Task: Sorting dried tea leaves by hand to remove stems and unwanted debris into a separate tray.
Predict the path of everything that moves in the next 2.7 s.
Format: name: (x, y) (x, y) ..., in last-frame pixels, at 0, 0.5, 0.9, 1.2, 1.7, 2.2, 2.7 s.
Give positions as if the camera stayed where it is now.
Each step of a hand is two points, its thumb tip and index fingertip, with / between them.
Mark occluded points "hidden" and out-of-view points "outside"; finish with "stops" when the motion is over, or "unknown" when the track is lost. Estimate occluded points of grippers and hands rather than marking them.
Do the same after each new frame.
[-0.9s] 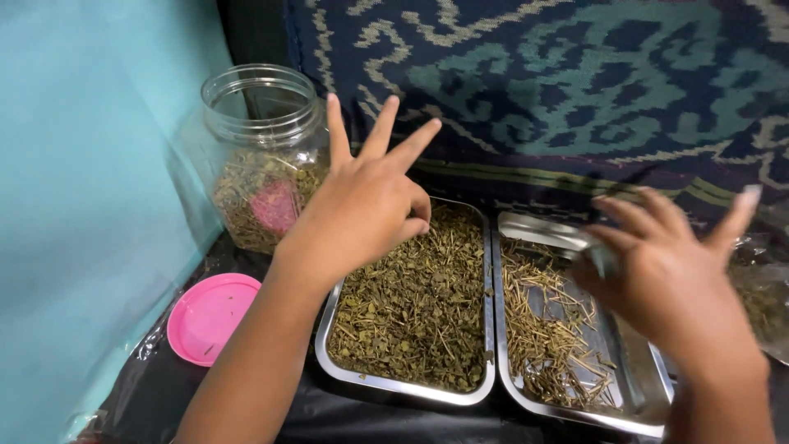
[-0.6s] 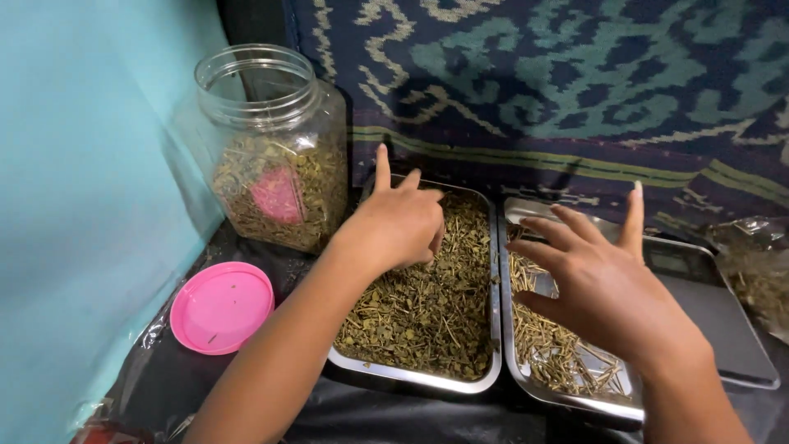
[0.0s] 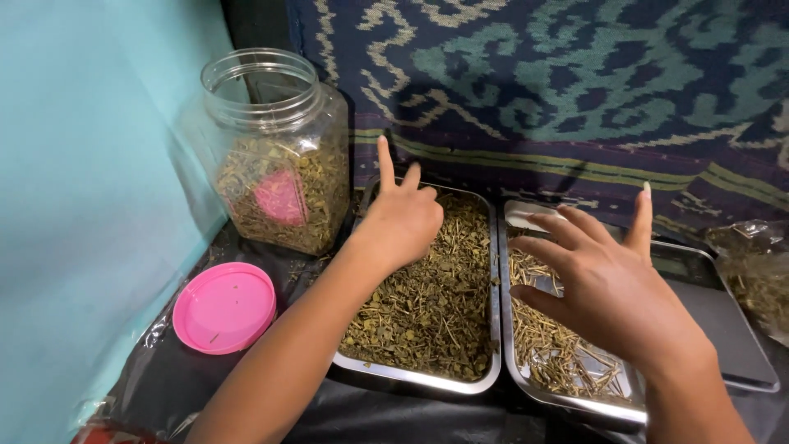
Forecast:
small dried tea sprig: hidden (502, 243) (507, 250) (509, 249) (504, 252) (508, 251) (515, 255)
left hand: (413, 227)/(412, 242) (497, 249)/(483, 242) (497, 252)/(486, 244) (499, 249)/(489, 247) (499, 267)/(493, 252) (498, 268)/(500, 254) (512, 263)/(506, 252)
right hand: (516, 298)/(511, 246) (502, 256)/(522, 240) (504, 263)/(513, 245) (504, 244)/(529, 230) (504, 256)/(519, 261) (509, 254)/(524, 246) (510, 262)/(521, 252)

